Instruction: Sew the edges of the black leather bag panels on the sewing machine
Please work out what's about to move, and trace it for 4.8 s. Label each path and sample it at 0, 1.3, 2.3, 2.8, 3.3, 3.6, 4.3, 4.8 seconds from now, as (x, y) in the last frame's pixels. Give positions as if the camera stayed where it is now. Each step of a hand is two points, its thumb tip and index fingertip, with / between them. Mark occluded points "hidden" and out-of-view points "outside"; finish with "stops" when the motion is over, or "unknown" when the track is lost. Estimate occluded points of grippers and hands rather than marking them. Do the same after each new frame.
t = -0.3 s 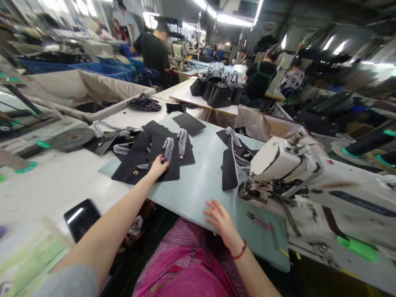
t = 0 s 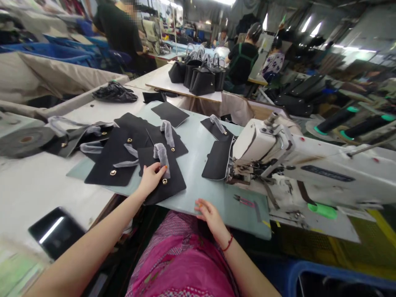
black leather bag panel with wrapped handle: (161, 173) (199, 180) (215, 166) (216, 167) (215, 166) (214, 164) (212, 163) (209, 162)
left hand: (166, 167)/(164, 171) (202, 190)/(201, 190) (223, 168)/(219, 167) (222, 175)/(218, 174) (221, 173)/(218, 172) (221, 171)/(219, 171) (221, 171)/(217, 172) (222, 175)/(219, 177)
right hand: (201, 205)/(197, 202) (231, 207)/(217, 210) (231, 179)/(223, 185) (231, 178)/(223, 185) (229, 178)/(220, 185) (229, 177)/(220, 183) (227, 175)/(218, 181) (227, 176)/(223, 185)

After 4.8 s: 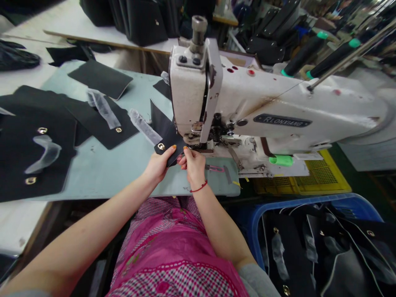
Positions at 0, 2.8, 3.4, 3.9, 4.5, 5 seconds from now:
black leather bag panel with wrapped handle: (164, 134) (156, 154) (154, 154) (146, 158) (152, 157) (152, 153)
right hand: (185, 147)/(182, 158) (214, 179)/(214, 177) (190, 158)/(195, 169) (189, 159)/(190, 170) (189, 154)/(192, 165) (189, 162)/(193, 173)

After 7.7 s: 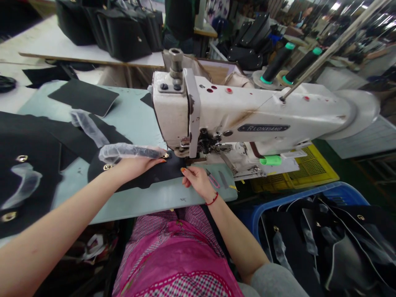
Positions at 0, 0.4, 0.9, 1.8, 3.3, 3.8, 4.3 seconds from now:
black leather bag panel with wrapped handle: (137, 167) (142, 164) (152, 168) (147, 168) (146, 175) (151, 186) (152, 186)
left hand: (163, 160)/(165, 155) (164, 152)/(161, 152) (168, 179)/(166, 183) (179, 162)/(174, 170) (178, 155)/(177, 165) (180, 170)/(183, 176) (183, 151)/(185, 144)
right hand: (182, 168)/(184, 181) (180, 161)/(182, 174) (179, 158)/(180, 171) (181, 161)/(182, 170) (191, 186)/(187, 190) (188, 169)/(182, 173) (174, 160)/(171, 170)

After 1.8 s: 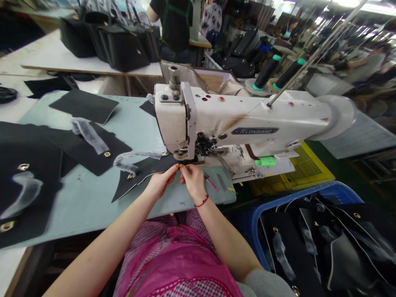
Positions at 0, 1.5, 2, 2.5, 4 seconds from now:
black leather bag panel with wrapped handle: (147, 172) (146, 179) (151, 190) (152, 190) (177, 202)
left hand: (177, 166)/(173, 174) (177, 159)/(176, 168) (179, 173)/(182, 179) (181, 155)/(183, 148) unknown
right hand: (180, 165)/(181, 174) (190, 190)/(187, 194) (187, 172)/(181, 176) (173, 164)/(170, 174) (182, 195)/(182, 192)

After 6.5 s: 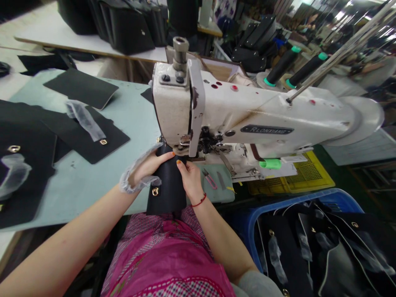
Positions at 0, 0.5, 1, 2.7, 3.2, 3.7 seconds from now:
black leather bag panel with wrapped handle: (167, 175) (166, 169) (158, 166) (154, 158) (155, 160) (156, 163)
right hand: (178, 161)/(176, 170) (184, 158)/(182, 167) (183, 158)/(180, 166) (179, 161)/(173, 170) (188, 182)/(183, 190) (179, 173)/(176, 175)

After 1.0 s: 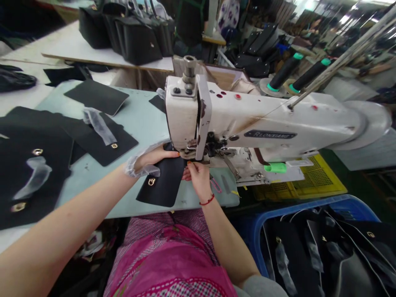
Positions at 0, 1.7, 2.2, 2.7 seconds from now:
black leather bag panel with wrapped handle: (165, 169) (160, 161) (161, 164) (162, 166)
right hand: (188, 161)/(185, 170) (184, 164)/(178, 173) (193, 185)/(188, 193) (184, 177)/(181, 179)

